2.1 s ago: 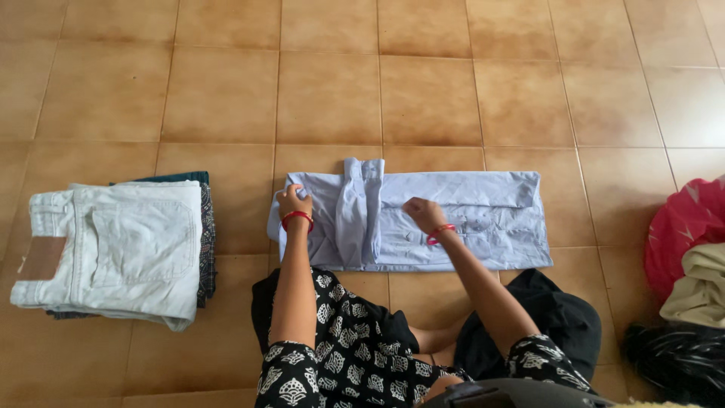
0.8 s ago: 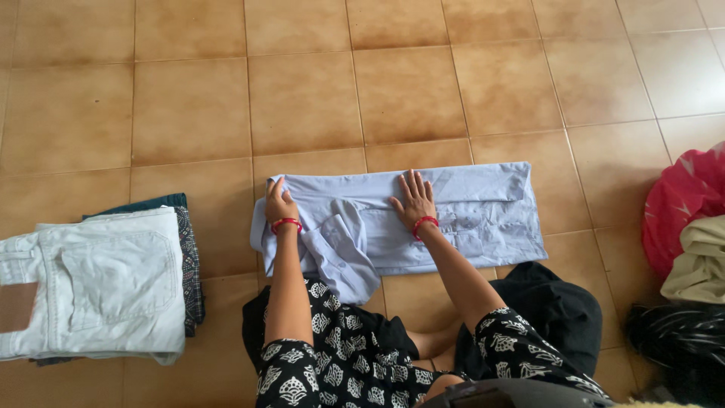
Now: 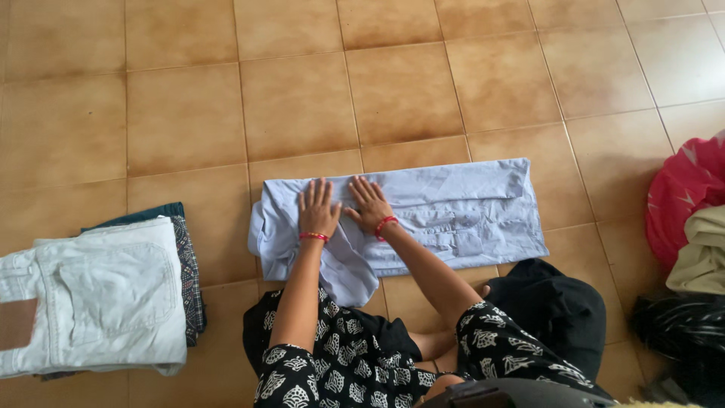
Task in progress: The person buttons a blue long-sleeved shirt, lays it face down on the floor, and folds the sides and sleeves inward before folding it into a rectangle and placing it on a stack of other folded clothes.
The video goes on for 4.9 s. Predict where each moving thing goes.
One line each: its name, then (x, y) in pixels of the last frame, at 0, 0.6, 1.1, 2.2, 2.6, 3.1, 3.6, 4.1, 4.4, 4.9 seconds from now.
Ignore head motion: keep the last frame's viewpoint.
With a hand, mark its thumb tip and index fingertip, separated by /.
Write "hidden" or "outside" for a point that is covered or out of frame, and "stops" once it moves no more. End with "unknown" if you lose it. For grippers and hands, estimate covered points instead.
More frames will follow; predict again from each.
light blue long-sleeved shirt: (397, 221) (391, 221) (390, 218) (387, 229) (390, 227) (399, 246) (400, 238) (390, 229) (394, 225) (398, 231)
left hand: (338, 205)/(328, 182) (325, 201)/(304, 180) (316, 216)/(300, 195) (297, 239)/(293, 236) (300, 241)/(296, 236) (285, 237)/(288, 231) (280, 214)/(287, 202) (271, 196)/(275, 195) (272, 204)/(280, 194) (306, 223)/(310, 219)
right hand: (348, 210)/(354, 183) (473, 179)/(497, 160) (447, 199)/(460, 178) (404, 317)/(392, 312) (393, 299)/(390, 298) (455, 344)/(446, 332) (472, 340)/(467, 331) (490, 312)/(489, 300) (478, 307)/(474, 296) (478, 307)/(476, 298)

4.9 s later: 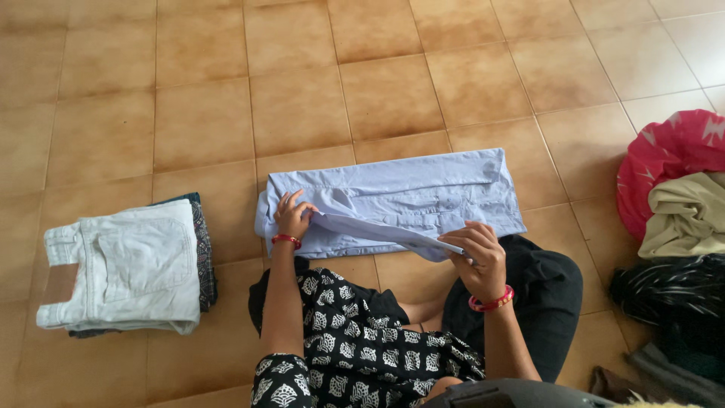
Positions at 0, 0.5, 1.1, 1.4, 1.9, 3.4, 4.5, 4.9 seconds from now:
left hand: (311, 213)/(314, 209) (297, 187)/(294, 190) (293, 170)/(292, 170) (295, 174)/(285, 171) (315, 198)/(302, 193) (328, 203)/(304, 189) (319, 211)/(309, 194) (359, 198)/(343, 178)
right hand: (448, 247)/(444, 238) (464, 188)/(464, 188) (434, 190)/(435, 193) (432, 191)/(432, 194) (433, 177)/(437, 183) (446, 174)/(438, 165) (436, 186)/(438, 170) (410, 190)/(418, 171)

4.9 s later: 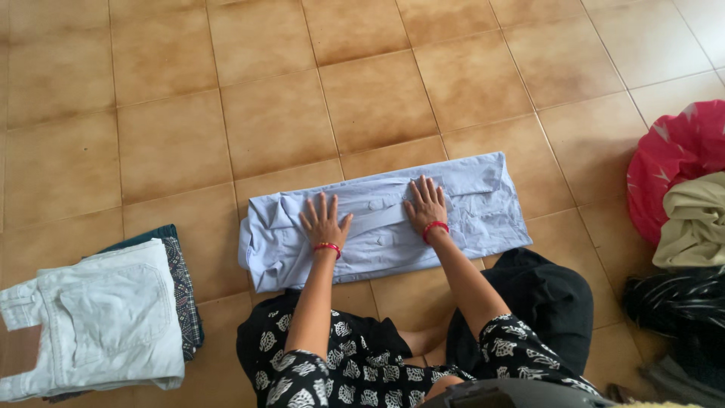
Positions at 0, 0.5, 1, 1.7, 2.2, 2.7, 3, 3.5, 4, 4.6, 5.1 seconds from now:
light blue long-sleeved shirt: (383, 224) (379, 220) (375, 228) (375, 226) (367, 229) (349, 236) (350, 233) (342, 234) stops
left hand: (352, 215)/(333, 195) (328, 212)/(303, 195) (424, 251)/(418, 227) (430, 215)/(427, 196) (442, 223)/(429, 199) (413, 237)/(411, 219) (383, 236)/(380, 224) (400, 204)/(386, 204) (399, 224)/(387, 212) (401, 215)/(376, 201) (398, 214)/(385, 194)
right hand: (405, 202)/(414, 181) (427, 181)/(437, 165) (521, 211)/(518, 219) (488, 196)/(504, 193) (465, 181)/(469, 174) (395, 219)/(396, 207) (417, 213)/(413, 207) (416, 230)/(412, 218) (416, 226)/(411, 220) (441, 205)/(442, 191) (428, 212)/(431, 194)

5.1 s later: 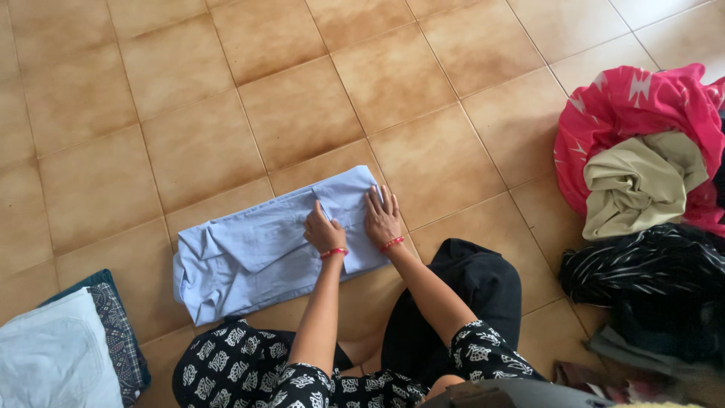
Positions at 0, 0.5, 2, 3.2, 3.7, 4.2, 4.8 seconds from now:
light blue long-sleeved shirt: (285, 246) (282, 245) (321, 249) (320, 260) (322, 260) (322, 249) (324, 245)
left hand: (339, 219)/(322, 201) (360, 197)/(354, 178) (388, 222)/(381, 208) (287, 264)/(275, 261) (288, 266)/(268, 257) (294, 279)/(283, 269) (288, 266)/(276, 267)
right hand: (368, 213)/(368, 194) (370, 209)/(366, 194) (371, 232)/(374, 217) (385, 260)/(385, 248) (377, 270)/(377, 256) (366, 284)/(370, 250) (360, 309)/(352, 287)

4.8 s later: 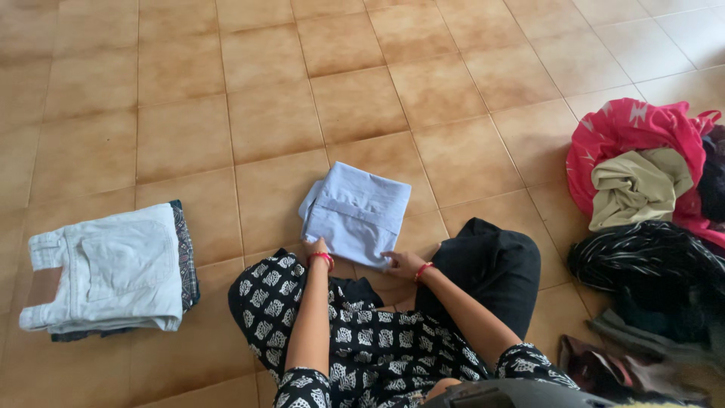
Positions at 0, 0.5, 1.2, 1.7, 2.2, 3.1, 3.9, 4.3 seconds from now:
light blue long-sleeved shirt: (357, 215) (366, 211) (365, 213) (364, 221) (368, 230) (361, 220) stops
left hand: (322, 232)/(309, 234) (344, 220)/(331, 217) (337, 240)/(321, 235) (328, 247)/(318, 242) (324, 203)/(313, 202) (360, 210)/(343, 192) (365, 238)/(346, 223) (356, 236)/(335, 225)
right hand: (383, 272)/(378, 253) (405, 221)/(407, 209) (406, 231)/(405, 223) (405, 235)/(412, 222) (399, 192)/(395, 181) (361, 202)/(377, 180) (390, 222)/(406, 202) (394, 227)/(400, 222)

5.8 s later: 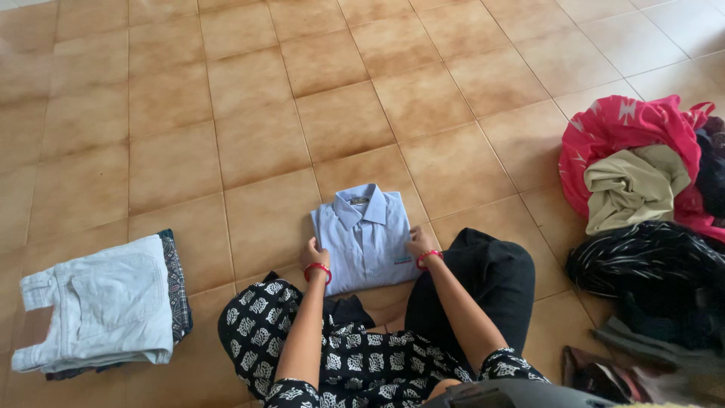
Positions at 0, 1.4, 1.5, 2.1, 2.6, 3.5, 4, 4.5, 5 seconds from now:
left hand: (323, 241)/(313, 231) (323, 228)/(316, 233) (321, 229)/(316, 235) (349, 244)/(344, 231) (363, 257)/(355, 232) (366, 256)/(364, 236) (367, 266)/(356, 242) (348, 259)/(328, 244) (370, 267)/(368, 249)
right hand: (402, 239)/(407, 225) (403, 215)/(399, 202) (402, 215)/(400, 202) (382, 224)/(382, 209) (363, 221)/(358, 212) (364, 216)/(360, 207) (358, 248)/(361, 225) (370, 288)/(368, 264) (392, 251)/(394, 240)

